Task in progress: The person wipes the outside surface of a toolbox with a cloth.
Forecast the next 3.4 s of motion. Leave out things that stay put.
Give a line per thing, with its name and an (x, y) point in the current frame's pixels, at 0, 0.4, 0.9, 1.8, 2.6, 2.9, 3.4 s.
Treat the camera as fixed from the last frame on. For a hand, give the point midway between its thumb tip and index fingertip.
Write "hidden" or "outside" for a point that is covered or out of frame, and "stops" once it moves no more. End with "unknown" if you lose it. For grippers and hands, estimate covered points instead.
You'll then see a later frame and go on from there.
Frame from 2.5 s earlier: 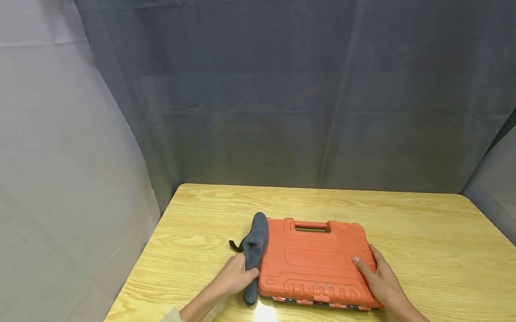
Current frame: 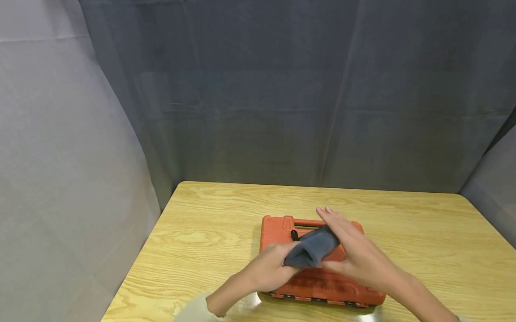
dark blue-gray cloth: (311, 249) (317, 263) (329, 254) (364, 234) (406, 233) (409, 255) (413, 270)
left hand: (316, 252) (318, 259) (310, 257) (302, 257) (302, 259) (301, 256) (311, 234)
right hand: (322, 236) (318, 252) (336, 241) (378, 226) (423, 226) (427, 252) (418, 284)

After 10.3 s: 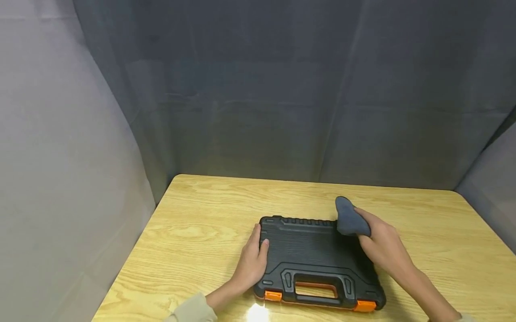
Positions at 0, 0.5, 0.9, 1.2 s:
dark blue-gray cloth: hidden (301, 213) (285, 229) (284, 229)

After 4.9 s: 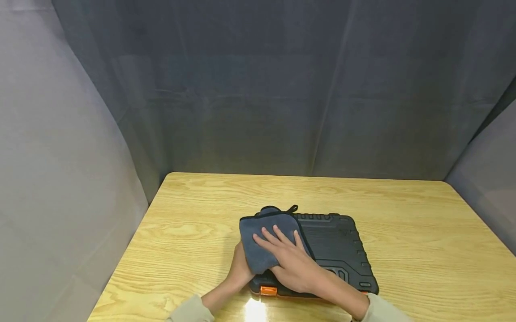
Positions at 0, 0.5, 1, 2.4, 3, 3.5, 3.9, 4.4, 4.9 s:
dark blue-gray cloth: (272, 240) (313, 243) (341, 247) (276, 259) (316, 263) (351, 266) (354, 265) (299, 283) (280, 289)
right hand: (270, 248) (307, 248) (331, 250) (276, 269) (309, 272) (341, 275) (346, 271) (293, 297) (269, 319)

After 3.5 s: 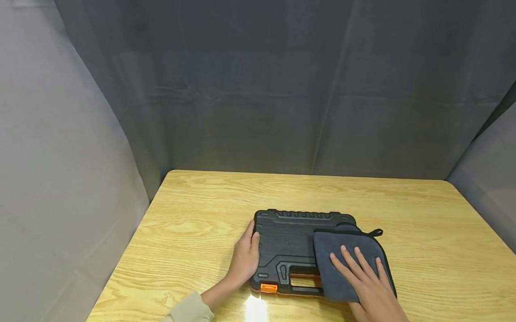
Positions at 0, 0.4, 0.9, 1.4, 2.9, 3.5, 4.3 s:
dark blue-gray cloth: (352, 264) (355, 263) (299, 280) (280, 287) (349, 289) (368, 294) (375, 290)
right hand: (342, 273) (347, 269) (293, 294) (269, 316) (333, 318) (349, 319) (372, 289)

